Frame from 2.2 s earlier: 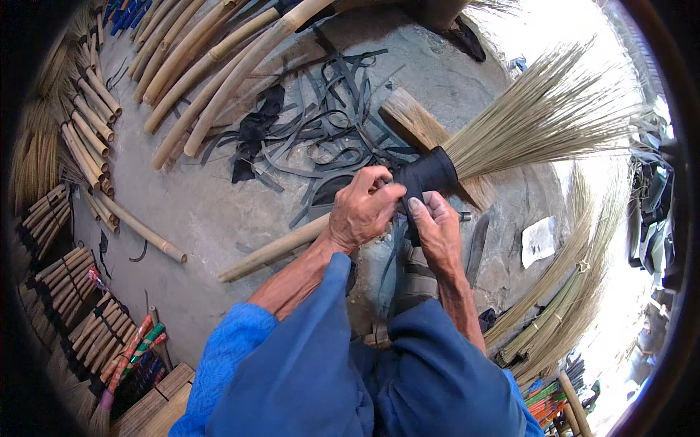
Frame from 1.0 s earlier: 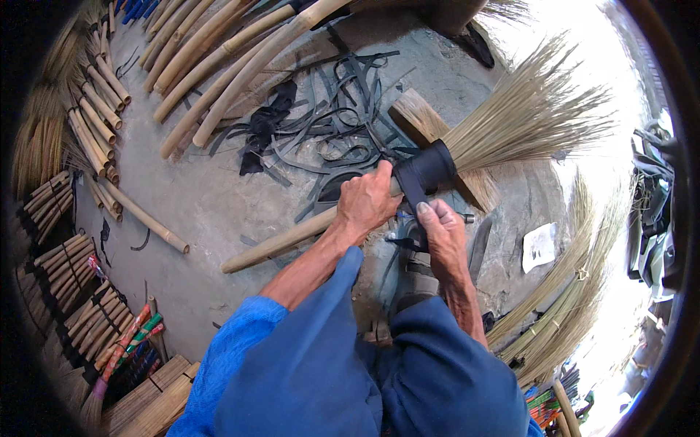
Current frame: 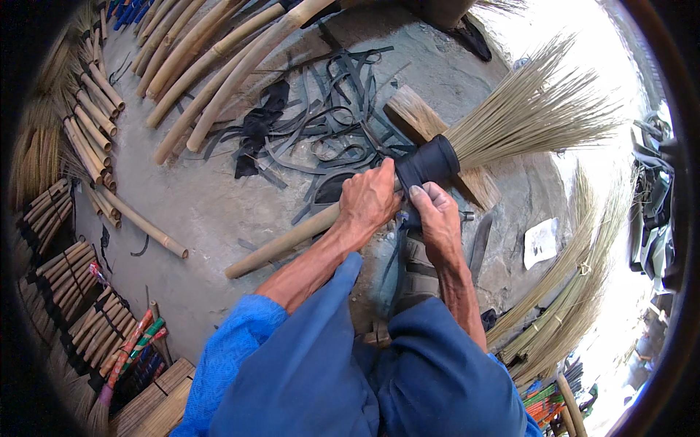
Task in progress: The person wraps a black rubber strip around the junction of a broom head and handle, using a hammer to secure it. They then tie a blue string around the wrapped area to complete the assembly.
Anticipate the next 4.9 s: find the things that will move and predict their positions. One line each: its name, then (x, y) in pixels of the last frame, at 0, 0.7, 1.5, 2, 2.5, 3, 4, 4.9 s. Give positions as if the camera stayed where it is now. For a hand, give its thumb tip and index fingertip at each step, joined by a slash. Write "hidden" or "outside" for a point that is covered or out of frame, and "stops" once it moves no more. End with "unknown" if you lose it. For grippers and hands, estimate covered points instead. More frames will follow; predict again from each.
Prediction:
straw broom with bamboo handle: (452, 152) (452, 149) (441, 131) (441, 130) (439, 129) (460, 136) (448, 133) (460, 136)
black rubber strip: (411, 177) (412, 174) (406, 162) (405, 154) (405, 153) (426, 156) (417, 153) (427, 155)
left hand: (391, 193)/(383, 175) (401, 175)/(399, 167) (388, 134)/(384, 133) (408, 163)/(390, 137) (408, 168)/(389, 139) (426, 173)/(406, 141) (416, 166)/(402, 139) (424, 172)/(406, 143)
right hand: (411, 186)/(411, 200) (415, 181)/(424, 202) (409, 171)/(411, 192) (413, 168)/(405, 180) (414, 171)/(408, 185) (471, 224)/(461, 233) (529, 250)/(533, 246) (545, 242)/(546, 240)

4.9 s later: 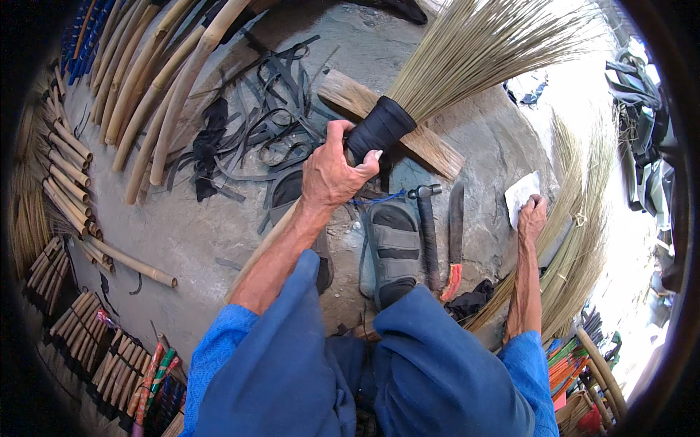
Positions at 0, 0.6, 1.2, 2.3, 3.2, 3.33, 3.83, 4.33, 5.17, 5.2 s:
hammer with black-wrapped handle: (429, 233) (429, 233) hidden hidden (429, 227) (429, 227) (441, 213) (417, 188) (413, 181) (421, 185)
left hand: (372, 154)/(347, 129) (374, 154)/(351, 123) (376, 156)/(356, 125) (378, 157)/(367, 134) (374, 154)/(372, 142) (374, 153)/(372, 141) (375, 151)/(371, 142) (375, 153)/(370, 141) (373, 151)/(351, 121) (373, 151)/(352, 121)
right hand: (531, 199)/(532, 197) (537, 188)/(539, 193) (385, 146)/(392, 148) (382, 149)/(393, 149) (430, 257)/(442, 234) (430, 253)/(444, 229) (429, 234)/(435, 228) (418, 211)/(423, 197) stops

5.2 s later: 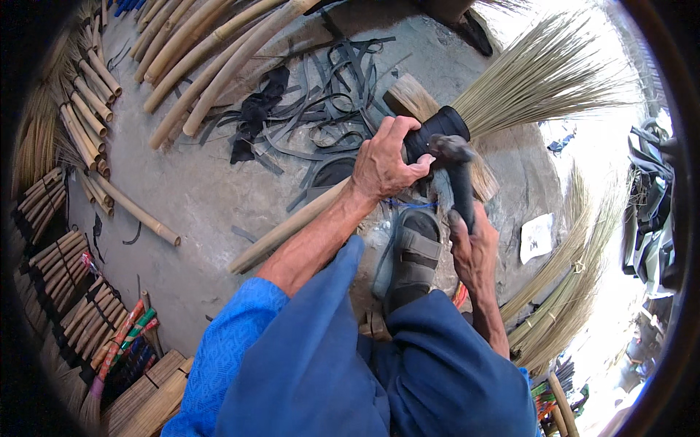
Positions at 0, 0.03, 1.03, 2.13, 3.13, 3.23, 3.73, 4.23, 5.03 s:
black rubber strip: (424, 138) (424, 138) (425, 139) (423, 152) (416, 168) (416, 167) (419, 157) (417, 152) (411, 156)
hammer with black-wrapped handle: (463, 193) (469, 199) (449, 193) (490, 260) (484, 262) stops
left hand: (427, 158)/(415, 125) (427, 158)/(415, 125) (429, 161)/(410, 123) (389, 182)/(383, 156) (396, 188)/(385, 164) (391, 184)/(383, 160) (400, 186)/(392, 164) (400, 165)/(385, 156) (393, 145)/(386, 164)
right hand: (452, 217)/(459, 206) (455, 217)/(461, 207) (443, 208)/(452, 201) (480, 256)/(492, 246) (426, 198)/(423, 213) (426, 198)/(425, 213) (419, 177)/(419, 180) (413, 174)/(415, 179) (409, 175)/(414, 190)

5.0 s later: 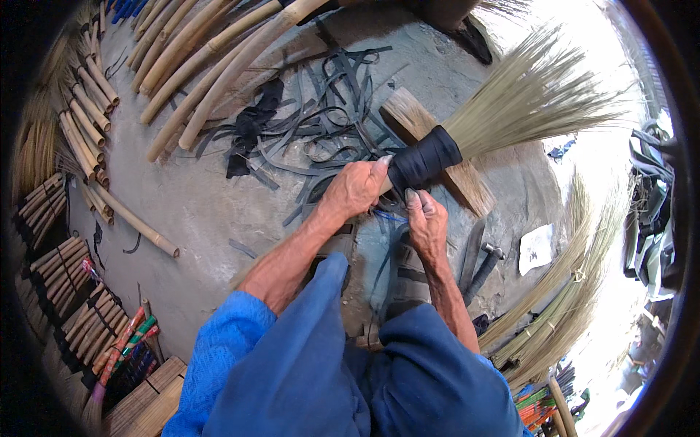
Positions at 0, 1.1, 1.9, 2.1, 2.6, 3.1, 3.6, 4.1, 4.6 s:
straw broom with bamboo handle: (452, 142) (461, 148) (457, 135) (453, 133) (456, 138) (464, 157) (458, 143) (462, 132) (458, 130)
black rubber strip: (408, 170) (418, 174) (410, 162) (407, 161) (408, 166) (417, 180) (414, 170) (423, 161) (413, 160)
left hand: (389, 160)/(383, 179) (396, 165)/(386, 176) (384, 182)/(385, 173) (376, 160)/(371, 158) (382, 153)/(375, 161) (395, 164)/(384, 173) (389, 162)/(377, 170) (404, 171)/(392, 172) (388, 148)/(387, 173)
right hand: (405, 190)/(411, 205) (413, 189)/(414, 206) (405, 182)/(407, 191) (404, 183)/(406, 194) (399, 185)/(399, 199) (403, 198)/(402, 213) (395, 187)/(396, 200) (411, 180)/(403, 196) (407, 185)/(400, 201)

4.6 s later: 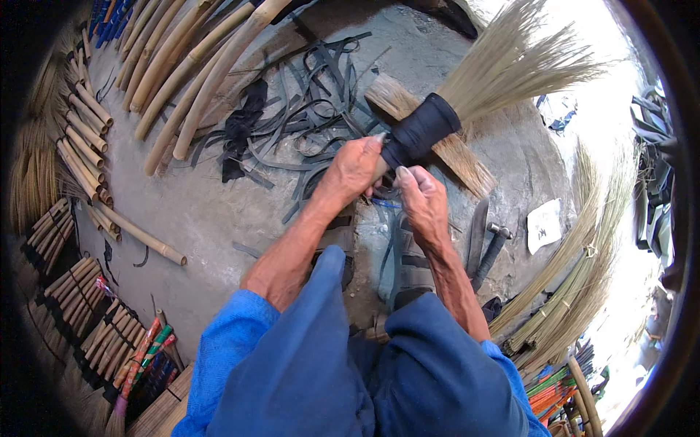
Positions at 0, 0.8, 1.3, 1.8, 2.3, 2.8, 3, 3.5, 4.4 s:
straw broom with bamboo handle: (448, 108) (452, 124) (445, 108) (437, 101) (442, 106) (444, 106) (443, 106) (444, 103) (440, 98)
left hand: (378, 134)/(381, 160) (390, 152)/(379, 167) (383, 150)/(374, 152) (384, 148)/(373, 148) (389, 155)/(370, 146) (388, 153)/(368, 144) (386, 161)/(368, 144) (388, 164)/(372, 142) (389, 152)/(375, 147)
right hand: (401, 170)/(396, 187) (395, 175)/(385, 193) (387, 161)/(382, 180) (407, 165)/(398, 178) (402, 163)/(397, 167) (402, 163)/(403, 170) (406, 165)/(407, 169) (403, 161)/(400, 168) (396, 154)/(393, 164)

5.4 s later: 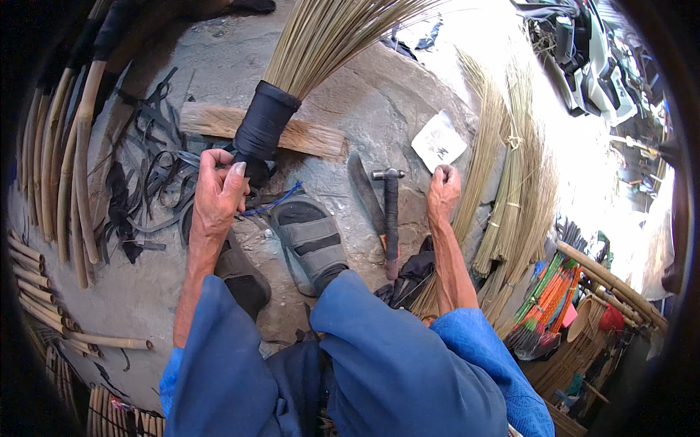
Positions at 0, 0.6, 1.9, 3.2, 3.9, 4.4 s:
black rubber strip: (254, 146) (251, 144) (257, 140) (258, 137) (258, 129) (262, 136)
left hand: (241, 163)/(232, 160) (240, 158)/(232, 157) (246, 156)/(236, 154) (250, 157)/(237, 153) (249, 173)/(243, 159) (255, 172)/(250, 164)
right hand: (439, 169)/(441, 168) (440, 160)/(446, 160) (276, 161)/(282, 143) (262, 165)/(272, 147) (250, 167)/(248, 156) (364, 175)/(375, 157)

